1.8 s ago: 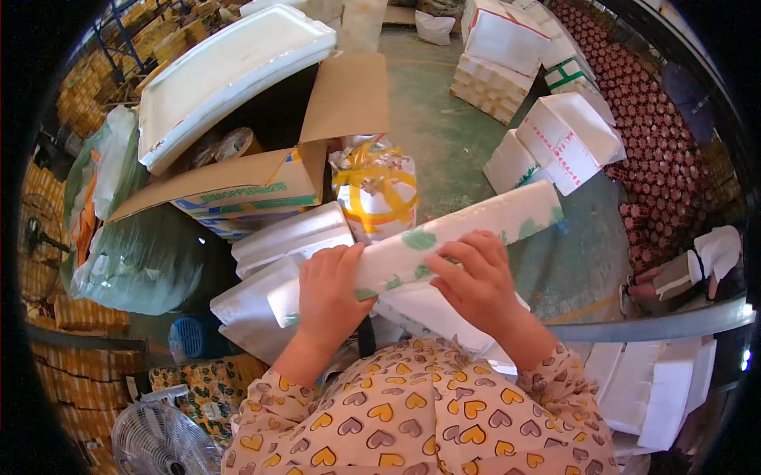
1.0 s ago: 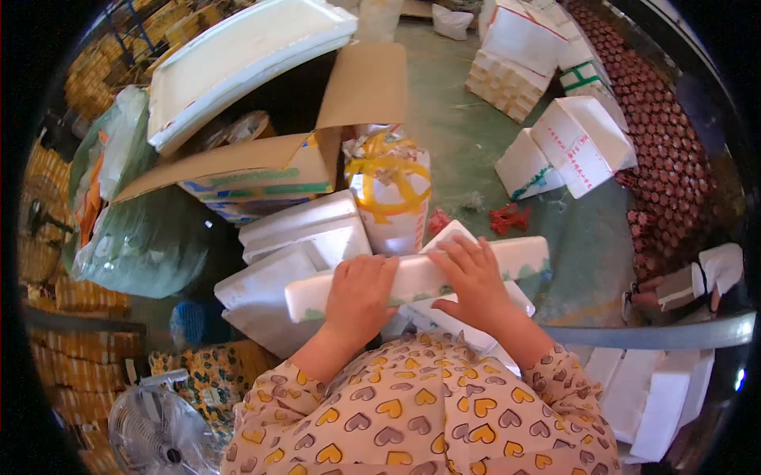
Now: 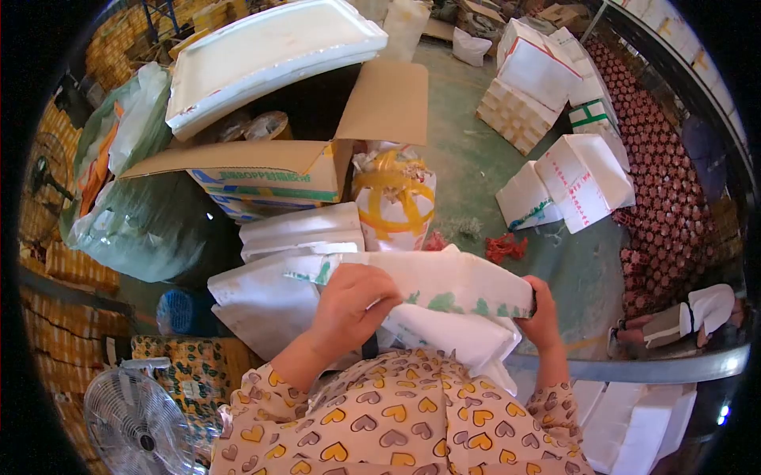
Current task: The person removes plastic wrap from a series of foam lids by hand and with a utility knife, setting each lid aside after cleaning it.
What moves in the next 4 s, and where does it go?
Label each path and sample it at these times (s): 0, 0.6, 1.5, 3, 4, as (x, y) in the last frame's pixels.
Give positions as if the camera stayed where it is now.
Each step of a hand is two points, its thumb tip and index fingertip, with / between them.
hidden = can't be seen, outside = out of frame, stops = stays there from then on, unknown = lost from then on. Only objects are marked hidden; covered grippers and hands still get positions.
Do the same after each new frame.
white foam lid: (422, 283) (395, 317) (357, 300) (306, 400) (344, 379)
red and black utility knife: hidden hidden hidden outside (288, 447)
clear plastic wrap with green print: (428, 302) (374, 326) (336, 297) (303, 403) (342, 392)
left hand: (395, 298)/(393, 293) (430, 353)/(428, 345) (422, 336)/(422, 325) outside (312, 450)/(319, 448)
right hand: (513, 309)/(526, 281) (493, 325)/(510, 292) (447, 353)/(446, 339) (350, 415)/(333, 410) (362, 398)/(353, 371)

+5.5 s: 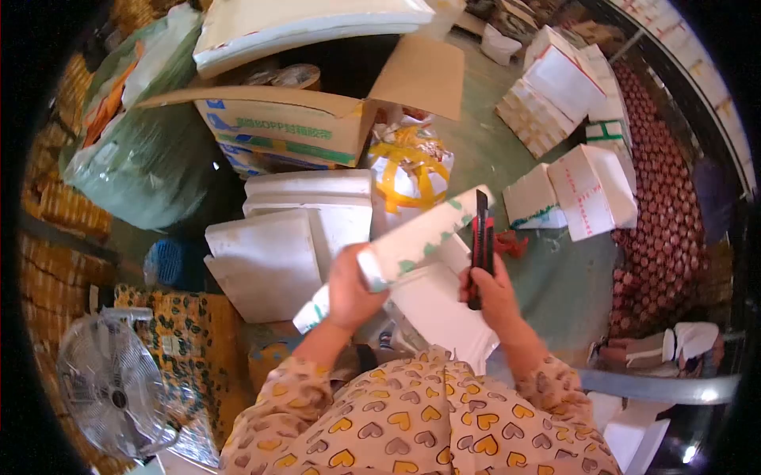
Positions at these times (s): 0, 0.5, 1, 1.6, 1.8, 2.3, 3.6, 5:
white foam lid: (398, 252) (433, 237) (458, 274) (478, 275) (470, 280) (442, 247) (447, 262) (435, 319)
red and black utility knife: (482, 247) (467, 317) (501, 347) (504, 346) (491, 341) (514, 325) (495, 299) (451, 302)
clear plastic wrap with green print: (410, 259) (440, 250) (470, 289) (484, 287) (477, 292) (440, 257) (453, 274) (434, 328)
left hand: (384, 286)/(371, 250) (351, 323)/(331, 284) (382, 362)/(363, 333) (404, 353)/(407, 327) (403, 354)/(413, 329) (370, 333)/(352, 303) (375, 345)/(358, 315) (383, 349)/(380, 319)
right hand: (472, 274)/(468, 266) (477, 346)/(474, 310) (514, 372)/(510, 345) (514, 370)/(512, 347) (503, 364)/(499, 347) (519, 351)/(516, 341) (490, 311)/(499, 292) (451, 327)/(453, 308)

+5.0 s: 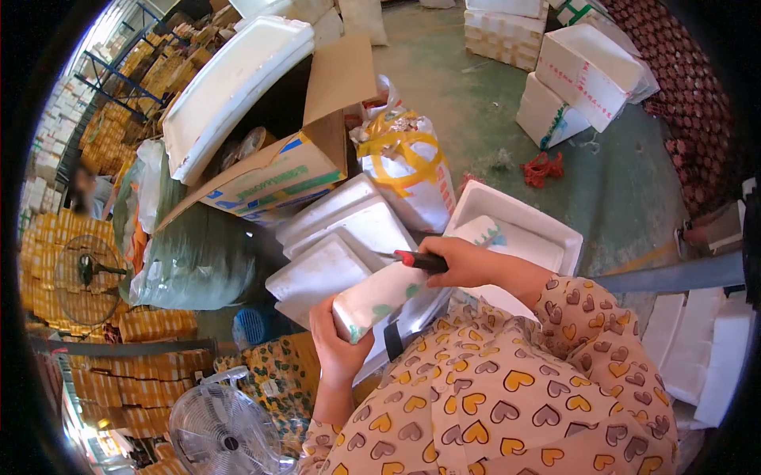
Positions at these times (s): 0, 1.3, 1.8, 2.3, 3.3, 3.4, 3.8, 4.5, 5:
white foam lid: (404, 283) (378, 261) (367, 327) (357, 345) (341, 359) (342, 355) (339, 339) (347, 334) (356, 330)
red and black utility knife: (420, 260) (368, 280) (392, 252) (410, 260) (399, 265) (401, 262) (410, 244) (412, 277) (422, 231)
clear plastic wrap with green print: (407, 291) (418, 221) (392, 288) (397, 293) (394, 276) (397, 273) (391, 265) (382, 265) (381, 257)
left hand: (364, 324)/(341, 299) (387, 286)/(355, 257) (398, 306)/(366, 256) (410, 298)/(383, 275) (396, 285)/(384, 283) (399, 284)/(388, 284) (379, 282)/(377, 278) (376, 268)/(373, 266) (382, 265)/(376, 260)
right hand: (431, 284)/(426, 264) (387, 287)/(376, 262) (406, 266)/(397, 246) (416, 272)/(412, 248) (410, 277)/(405, 254) (410, 274)/(406, 250) (417, 269)/(415, 244) (426, 295)/(426, 272) (423, 254)/(435, 219)

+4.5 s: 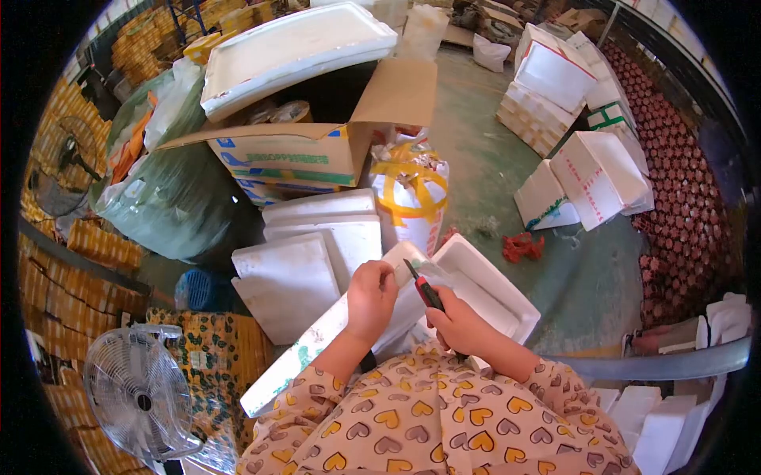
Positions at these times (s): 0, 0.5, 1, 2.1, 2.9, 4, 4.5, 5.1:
white foam lid: (339, 330) (350, 328) (364, 328) (379, 374) (350, 437) hidden (281, 441) (263, 455)
red and black utility knife: (428, 294) (457, 257) (489, 255) (358, 304) (276, 459) hidden (215, 454) (215, 454)
clear plastic wrap with green print: (397, 275) (398, 268) (330, 326) (387, 375) hidden hidden (290, 451) (284, 445)
left hand: (390, 276)/(389, 274) (395, 276)/(393, 269) (311, 311)/(310, 305) (382, 320)/(375, 318) (289, 444)/(294, 443) unknown
right hand: (430, 315)/(431, 295) (440, 278)/(458, 252) (477, 245)/(488, 234) (410, 353)/(401, 324) (387, 377)/(364, 375) unknown

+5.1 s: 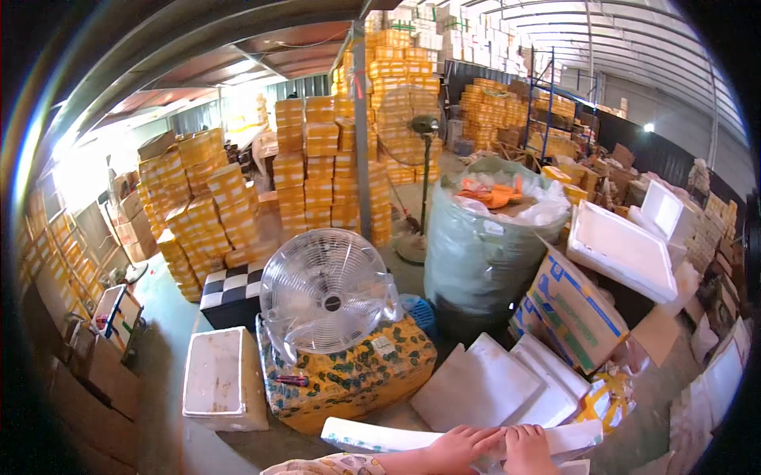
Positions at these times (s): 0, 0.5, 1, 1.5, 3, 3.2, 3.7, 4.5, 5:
white foam lid: (458, 442) (534, 452) (550, 435) (618, 444) (628, 446) outside (668, 417) (643, 427) (620, 432)
clear plastic wrap with green print: (493, 449) (530, 454) (497, 433) (448, 421) (507, 396) (429, 423) (518, 416) (581, 422) (563, 436)
left hand: (480, 471)/(503, 430) (535, 447)/(538, 453) (486, 409)/(490, 412) (385, 381)/(374, 382) (485, 378)/(483, 376) (399, 396)/(392, 395) (506, 388)/(511, 377) (566, 398)/(572, 375) (549, 411)/(563, 389)
right hand: (507, 453)/(509, 434) (566, 445)/(565, 434) (601, 442)/(607, 428) unknown

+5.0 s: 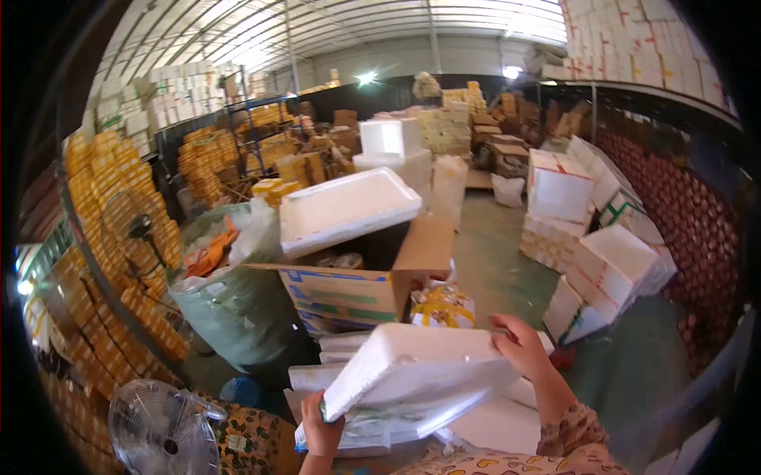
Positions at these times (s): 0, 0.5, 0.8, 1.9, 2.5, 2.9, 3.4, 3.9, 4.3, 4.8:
white foam lid: (422, 380) (394, 414) (405, 410) (405, 421) (366, 381) (374, 410) (369, 404) (383, 368) (449, 330) (419, 353)
clear plastic wrap with green print: (375, 422) (362, 450) (356, 455) (429, 351) (380, 364) (380, 416) (376, 411) (337, 416) (326, 431) (403, 427)
left hand: (338, 415)/(324, 394) (338, 432)/(327, 410) (330, 435)/(317, 414) (409, 423)/(418, 402) (398, 401)/(406, 379) (383, 400)/(386, 385) (364, 401)/(363, 380) (310, 402)/(311, 372) (242, 442)/(240, 436) (378, 406)/(367, 395)
right hand: (493, 341)/(489, 325) (494, 378)/(485, 369) (503, 398)/(492, 383) (410, 294)/(411, 298) (342, 324)/(343, 323) (366, 391)/(350, 377) (408, 389)/(380, 362) (448, 333)/(430, 319) (515, 309)/(509, 287) (476, 339)/(461, 316)

